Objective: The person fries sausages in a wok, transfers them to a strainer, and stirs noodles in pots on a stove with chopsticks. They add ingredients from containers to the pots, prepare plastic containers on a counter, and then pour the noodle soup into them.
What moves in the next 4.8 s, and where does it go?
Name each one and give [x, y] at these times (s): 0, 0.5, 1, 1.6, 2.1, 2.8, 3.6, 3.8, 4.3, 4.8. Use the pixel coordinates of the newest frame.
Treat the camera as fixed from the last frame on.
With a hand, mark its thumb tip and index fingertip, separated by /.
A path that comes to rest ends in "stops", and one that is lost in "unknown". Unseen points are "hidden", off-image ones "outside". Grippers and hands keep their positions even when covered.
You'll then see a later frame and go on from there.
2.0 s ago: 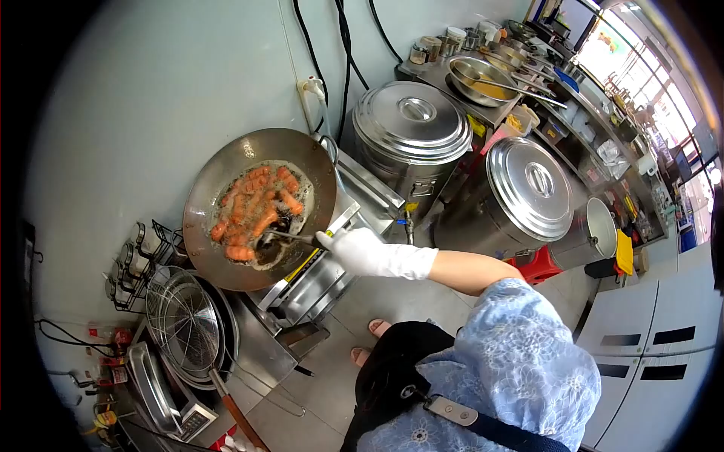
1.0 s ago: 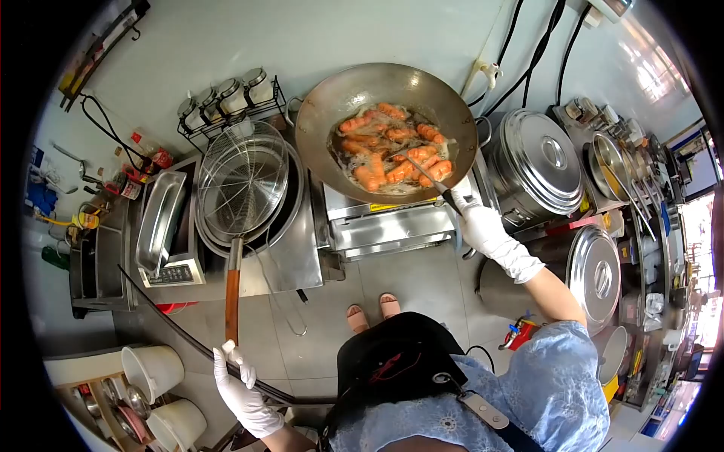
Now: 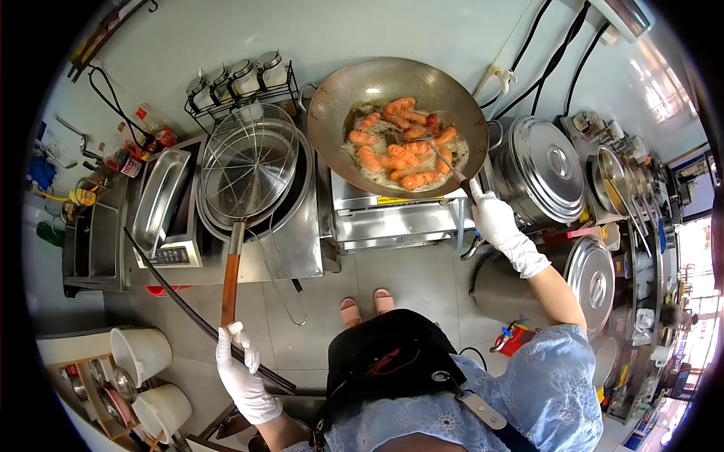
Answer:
metal spatula with dark handle: [450, 167] [437, 108] [451, 116] [451, 170] [484, 186] hidden hidden hidden hidden hidden
long black chopsticks: [206, 328] [204, 332] [220, 309] [267, 295] [424, 222] [601, 426] [610, 436] [624, 415] [670, 335] [685, 259]
batch of small sausages: [403, 144] [393, 129] [403, 125] stops
left hand: [218, 331]/[237, 325] [217, 335]/[234, 330] [233, 316]/[254, 314] [269, 285]/[290, 284] [435, 237]/[459, 252] [596, 442]/[594, 439] [616, 400]/[611, 402] [624, 383]/[621, 385] [641, 330]/[638, 331] [657, 286]/[654, 286]
right hand: [479, 208]/[474, 182] [456, 144]/[460, 121] [467, 156]/[472, 133] [472, 218]/[473, 191] [506, 301]/[527, 277] outside/[590, 444] outside/[606, 448] [622, 430]/[623, 426] [674, 343]/[673, 340] [687, 263]/[686, 259]

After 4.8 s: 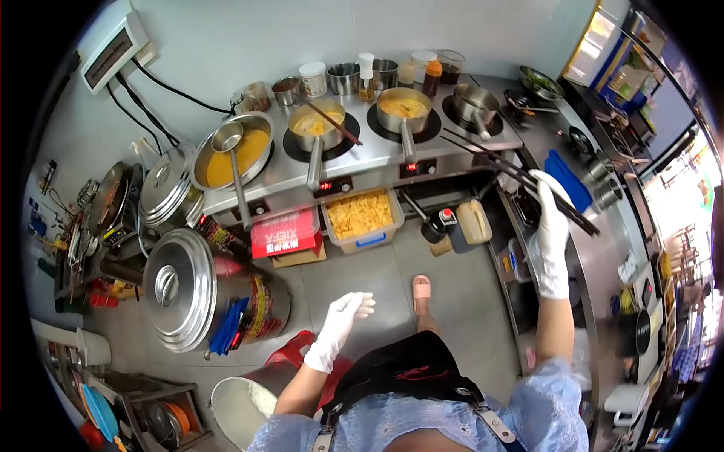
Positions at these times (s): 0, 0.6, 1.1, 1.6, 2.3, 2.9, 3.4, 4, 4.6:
long black chopsticks: [524, 177] [431, 81] [449, 79] [387, 65] [334, 77] [363, 83] [487, 79] [558, 136] [481, 104]
reddish-brown wooden chopsticks: [333, 122] [333, 122] [333, 122] [321, 113] [273, 127] [278, 125] [412, 101] [478, 94] [474, 101]
left hand: [361, 296]/[371, 298] [393, 161]/[392, 169] [374, 157]/[374, 164] [343, 127]/[348, 127] [293, 150]/[300, 148] [294, 155]/[301, 154] [419, 123]/[424, 128] [475, 108]/[477, 114] [468, 159]/[461, 152]
right hand: [542, 186]/[536, 176] [426, 81]/[424, 82] [447, 79]/[446, 79] [387, 65]/[384, 65] [331, 79]/[330, 78] [373, 80]/[368, 80] [498, 85]/[496, 80] [582, 142]/[573, 141] [493, 110]/[490, 106]

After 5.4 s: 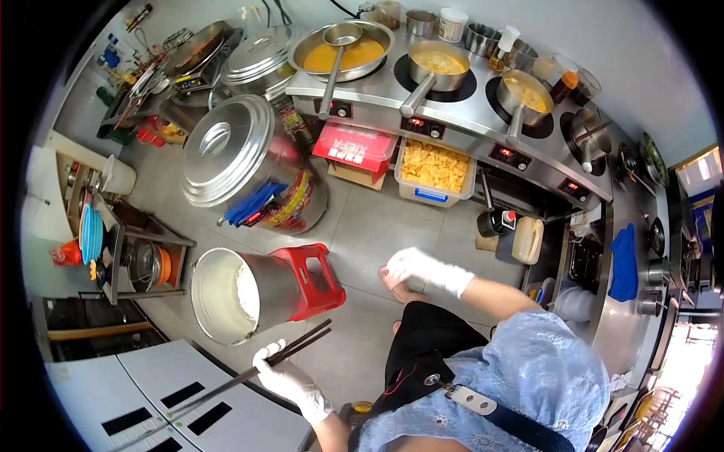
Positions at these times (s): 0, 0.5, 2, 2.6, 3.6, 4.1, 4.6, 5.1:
metal spatula with dark handle: hidden hidden hidden hidden [188, 64] [188, 64] [188, 64] [208, 65]
long black chopsticks: [240, 379] [248, 282] [147, 393] [93, 301] [105, 148] [97, 128] [122, 110] [123, 104]
clear plastic bin of yellow food with blue latch: [434, 173] [436, 169] [415, 173] [415, 173] hidden hidden hidden hidden
left hand: [261, 356]/[270, 350] [252, 272]/[266, 270] [154, 394]/[157, 389] [93, 297]/[98, 294] [106, 146]/[112, 145] [101, 126]/[104, 126] [123, 110]/[126, 112] [124, 105]/[126, 105]
right hand: [396, 267]/[390, 268] [423, 190]/[422, 194] [157, 338]/[156, 334] [102, 292]/[106, 288] [178, 102]/[180, 105] [185, 87]/[186, 91] [153, 74]/[154, 67] [170, 74]/[174, 69]

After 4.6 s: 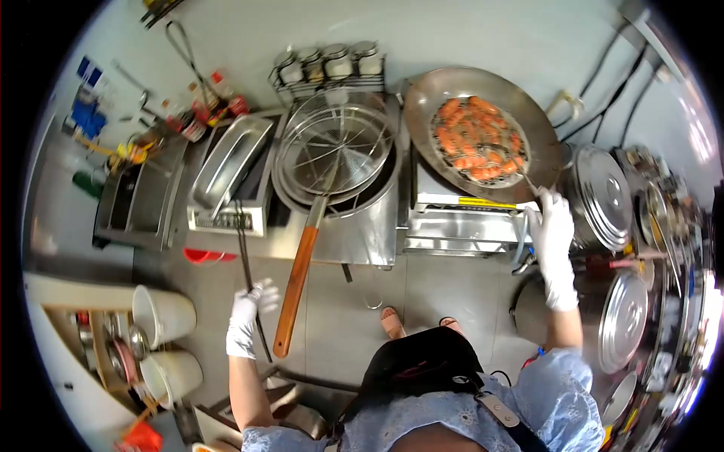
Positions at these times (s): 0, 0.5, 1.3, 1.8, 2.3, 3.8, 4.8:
metal spatula with dark handle: [525, 179] [525, 180] [535, 190] [517, 184] [519, 159] [510, 187] [545, 169]
long black chopsticks: [249, 282] [283, 278] [426, 142] [446, 168] [476, 189] [500, 196] [498, 236]
wire strainer with wooden handle: [326, 186] [323, 188] [424, 95] [451, 122] [465, 140] [479, 166] [503, 175]
batch of small sausages: [478, 139] [478, 139] [492, 141] [491, 141] [502, 139] [496, 142] [516, 142]
left hand: [261, 284]/[269, 283] [304, 286]/[303, 279] [399, 197]/[400, 153] [443, 222]/[436, 192] [492, 239]/[487, 239] [518, 246]/[510, 247] [520, 246]/[518, 248]
right hand: [525, 213]/[538, 195] [540, 213]/[547, 203] [595, 223]/[594, 215] [569, 216]/[567, 204] [574, 196]/[572, 179] [524, 195]/[524, 198] [548, 200]/[554, 196]

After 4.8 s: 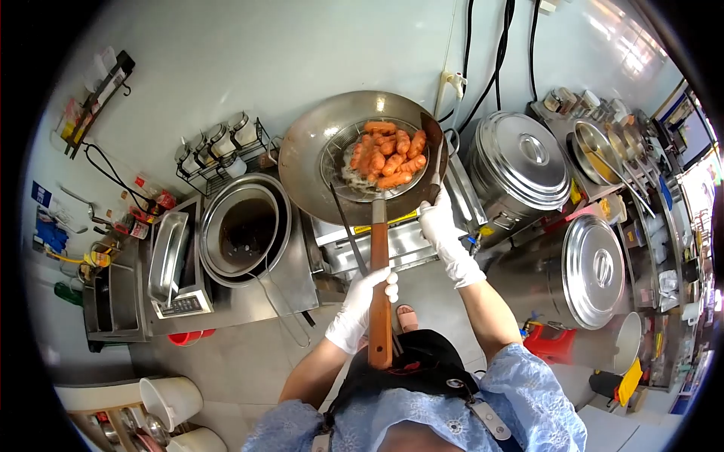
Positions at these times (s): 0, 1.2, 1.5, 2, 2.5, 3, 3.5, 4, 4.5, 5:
metal spatula with dark handle: [438, 164] [490, 161] [497, 180] [463, 196] [423, 229] [239, 275] [234, 285] [231, 274] stops
long black chopsticks: [361, 266] [323, 266] [316, 271] [338, 308] [287, 331] [181, 382] [205, 357] [203, 337] [207, 330] [216, 339]
wire strainer with wooden handle: [378, 194] [349, 166] [341, 158] [364, 187] [337, 216] [200, 269] [224, 271] [222, 260] [225, 256] [223, 251]
batch of small sausages: [387, 155] [357, 124] [349, 113] [368, 147] [347, 166] [207, 214] [227, 227] [225, 218] [225, 214] [224, 212]
left hand: [387, 267]/[389, 267] [355, 281]/[363, 252] [351, 283]/[353, 253] [372, 310]/[375, 286] [316, 359]/[328, 329] [199, 394]/[204, 374] [213, 359]/[221, 344] [213, 342]/[221, 328] [212, 333]/[228, 332] [219, 337]/[233, 335]
right hand: [423, 203]/[435, 194] [476, 206]/[479, 186] [471, 211]/[469, 195] [472, 200]/[461, 205] [448, 212]/[438, 215] [282, 270]/[280, 250] [279, 284]/[273, 257] [279, 279]/[277, 253] [275, 280]/[277, 253] [271, 280]/[274, 246]

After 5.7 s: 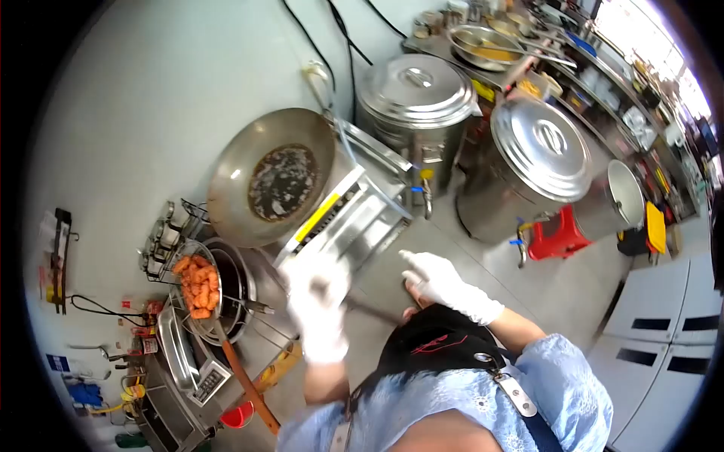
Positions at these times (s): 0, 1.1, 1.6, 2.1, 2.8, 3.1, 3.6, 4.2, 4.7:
long black chopsticks: [356, 305] [663, 280] [646, 202] outside outside outside hidden hidden hidden
left hand: [288, 263]/[320, 253] [673, 279]/[672, 286] [669, 216]/[669, 212] [628, 427]/[623, 430] outside outside [654, 343]/[655, 338] [659, 159]/[657, 155] [635, 104]/[633, 102]
right hand: [405, 277]/[403, 253] [672, 308]/[668, 300] [675, 224]/[669, 220] [634, 300]/[627, 314] [610, 324]/[604, 330] [612, 323]/[606, 331] [650, 265]/[647, 270] [668, 173]/[666, 174] [642, 121]/[640, 121]

